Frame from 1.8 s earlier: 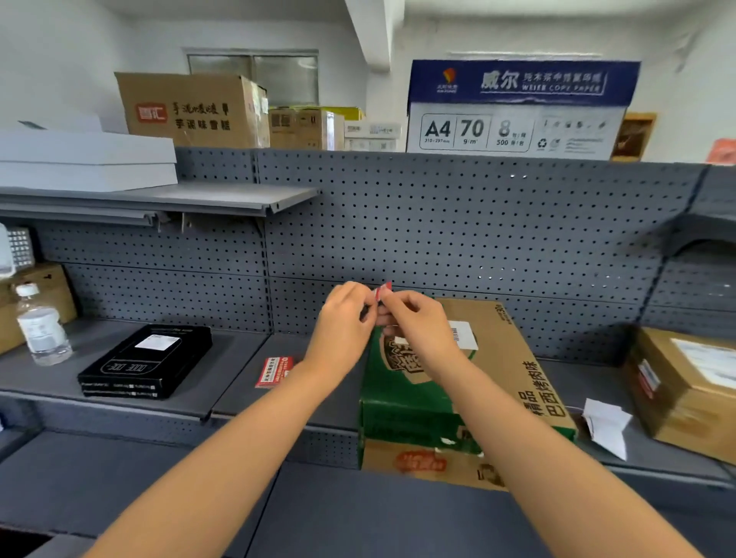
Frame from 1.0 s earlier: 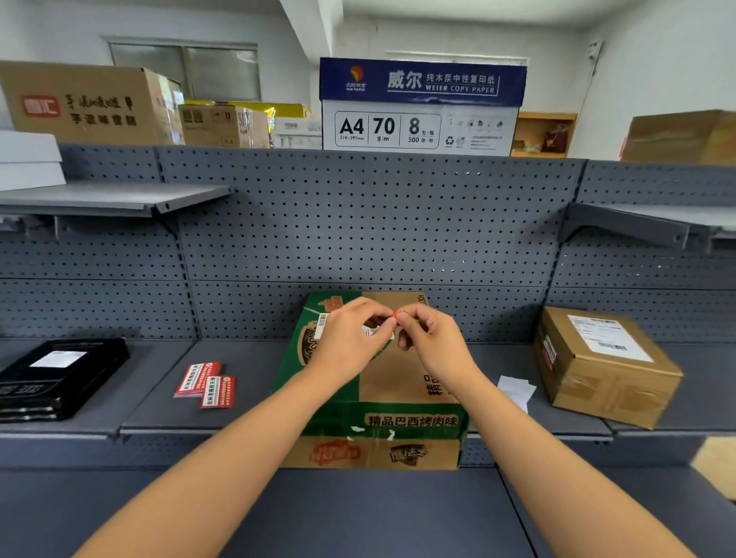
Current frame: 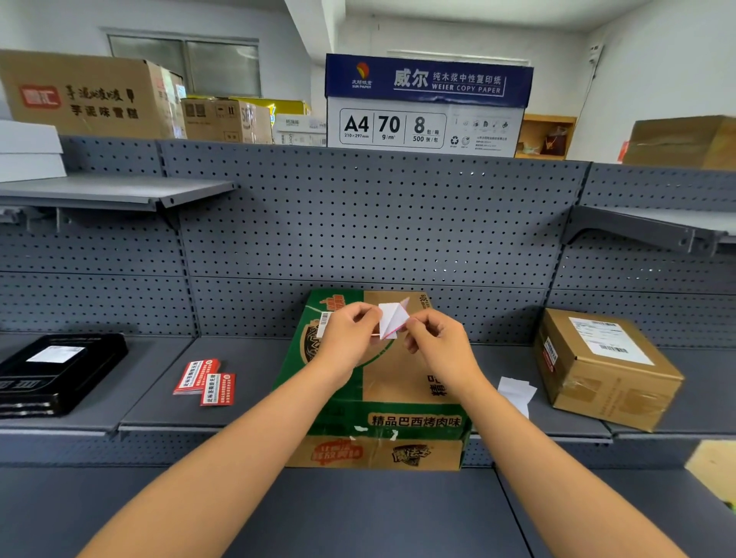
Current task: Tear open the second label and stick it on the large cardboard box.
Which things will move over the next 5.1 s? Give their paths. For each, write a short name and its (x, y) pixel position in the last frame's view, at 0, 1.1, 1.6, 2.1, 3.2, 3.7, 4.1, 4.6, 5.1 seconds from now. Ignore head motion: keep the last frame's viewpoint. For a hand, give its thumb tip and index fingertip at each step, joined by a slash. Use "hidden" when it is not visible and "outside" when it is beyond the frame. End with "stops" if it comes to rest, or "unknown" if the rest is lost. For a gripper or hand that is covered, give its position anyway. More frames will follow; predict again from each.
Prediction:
red and white adhesive label: (390, 318) (455, 297) (485, 314) (455, 337) (369, 452) (367, 457) (367, 447) (368, 442) (367, 440)
white label backing sheet: (401, 322) (528, 346) (499, 389) (486, 394) stops
left hand: (376, 313)/(385, 316) (439, 299)/(442, 303) (467, 313)/(474, 327) (431, 325)/(436, 331) (342, 453)/(337, 440) (341, 453)/(340, 454) (343, 443)/(340, 442) (344, 437)/(340, 440) (347, 434)/(328, 456)
right hand: (412, 323)/(403, 334) (544, 345)/(531, 348) (504, 376)/(512, 394) (490, 323)/(472, 326) (397, 452)/(398, 465) (389, 456)/(391, 467) (389, 445)/(390, 454) (389, 435)/(391, 448) (388, 433)/(401, 463)

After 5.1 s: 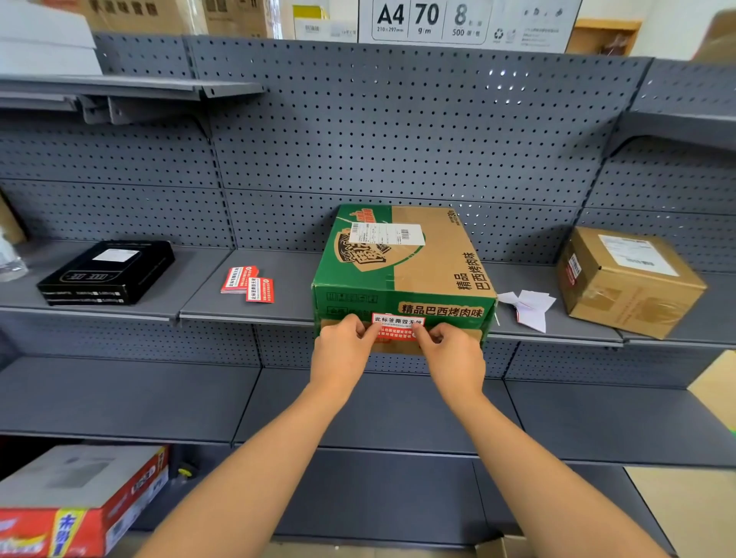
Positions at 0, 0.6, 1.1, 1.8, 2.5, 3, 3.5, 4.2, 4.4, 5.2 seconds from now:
large green and brown cardboard box: (403, 272) (403, 272) (403, 272) (403, 272) (403, 272) (403, 272) (403, 276) (370, 286) (374, 283) (396, 278)
left hand: (380, 321)/(363, 338) (388, 342)/(367, 274) (384, 337)/(366, 276) (391, 318)/(371, 277) (377, 337)/(368, 277) (398, 338)/(375, 274) (369, 332)/(364, 274) (256, 298)/(248, 273) (265, 292)/(258, 280) (289, 241)/(285, 238)
right hand: (416, 322)/(426, 347) (408, 353)/(424, 279) (414, 339)/(425, 281) (398, 320)/(424, 285) (419, 346)/(431, 283) (401, 346)/(424, 270) (440, 300)/(458, 280) (456, 237)/(453, 237) (441, 232)/(456, 221) (483, 237)/(479, 252)

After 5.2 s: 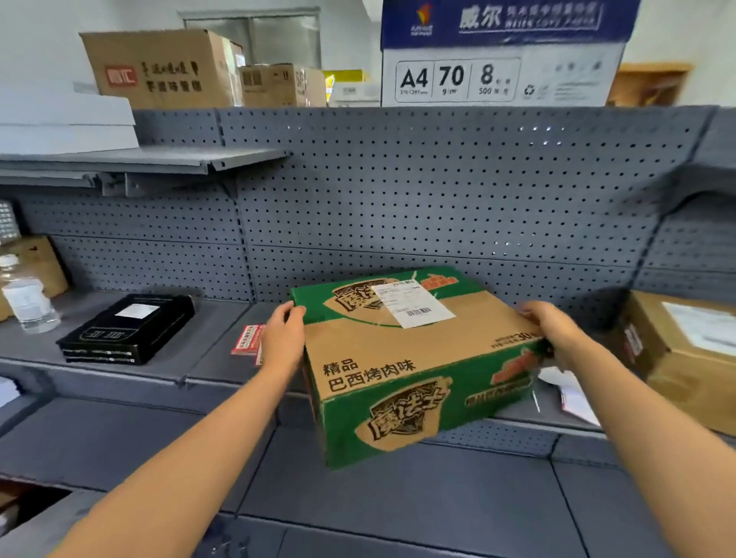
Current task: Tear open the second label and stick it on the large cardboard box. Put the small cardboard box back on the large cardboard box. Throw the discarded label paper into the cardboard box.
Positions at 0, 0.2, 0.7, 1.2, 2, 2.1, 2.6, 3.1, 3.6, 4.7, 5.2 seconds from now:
large green and brown cardboard box: (412, 357) (420, 345) (418, 333) (426, 341) stops
small brown cardboard box: (681, 359) (681, 359) (681, 359) (681, 359) (716, 322) (700, 298) (487, 250) (443, 268) (454, 271) stops
bunch of white label paper scraps: (572, 395) (572, 395) (572, 395) (572, 395) (572, 395) (572, 395) (572, 395) (572, 395) (572, 395) (587, 395) (582, 393)
left hand: (300, 306)/(297, 301) (327, 287)/(327, 288) (364, 259)/(359, 256) (594, 277)/(590, 288) (663, 285)/(673, 292) (643, 259)/(650, 266) (435, 211)/(440, 215) (390, 233)/(394, 234) (466, 219)/(463, 196) (557, 378)/(555, 364) (557, 376)/(560, 375)
right hand: (517, 306)/(513, 321) (518, 318)/(520, 333) (537, 302)/(535, 319) (699, 299)/(692, 301) outside outside (555, 220)/(558, 215) (498, 235)/(508, 232) (550, 224)/(550, 218) (587, 406)/(565, 366) (574, 405)/(566, 389)

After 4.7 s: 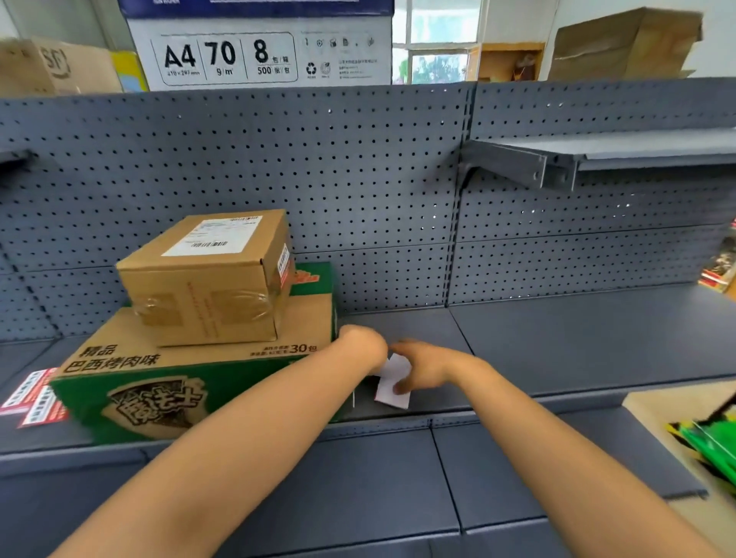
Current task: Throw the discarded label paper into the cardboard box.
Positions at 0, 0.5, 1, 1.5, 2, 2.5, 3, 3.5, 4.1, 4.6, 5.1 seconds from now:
bunch of white label paper scraps: (393, 380) (390, 378) (404, 351) (412, 354) (428, 351) (487, 405) outside outside outside outside outside
left hand: (365, 369)/(372, 352) (371, 365)/(369, 365) (396, 352)/(389, 352) (390, 383)/(381, 367) (407, 356)/(417, 355) (504, 375)/(503, 402) outside outside outside outside outside
right hand: (394, 390)/(382, 353) (388, 391)/(386, 375) (413, 340)/(415, 350) (435, 351)/(436, 355) (439, 356)/(433, 349) (496, 403)/(499, 400) outside outside outside outside outside

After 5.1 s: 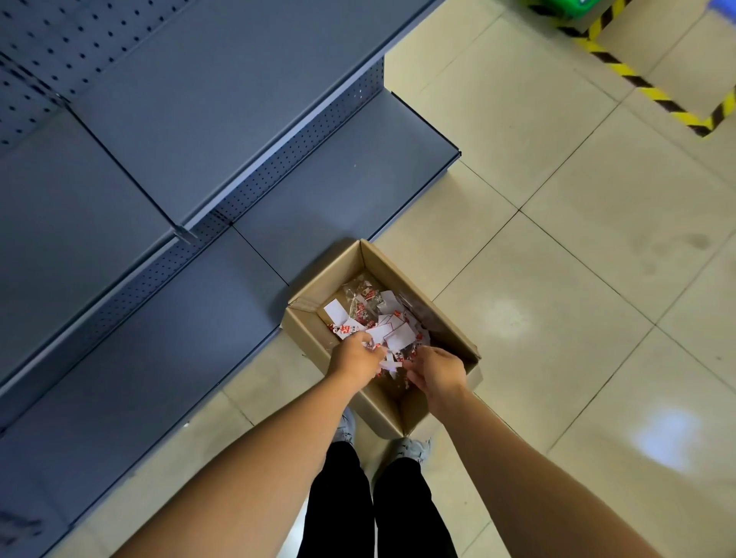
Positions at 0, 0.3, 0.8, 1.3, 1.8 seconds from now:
bunch of white label paper scraps: (391, 359) (395, 344) (396, 338) (390, 366) (393, 350)
left hand: (384, 349)/(375, 346) (377, 349)/(384, 349) (385, 382)/(396, 362) (367, 356)/(375, 350) (372, 359)/(380, 360)
right hand: (421, 355)/(414, 350) (410, 355)/(403, 352) (384, 358)/(385, 356) (399, 361)/(399, 358) (405, 359)/(398, 355)

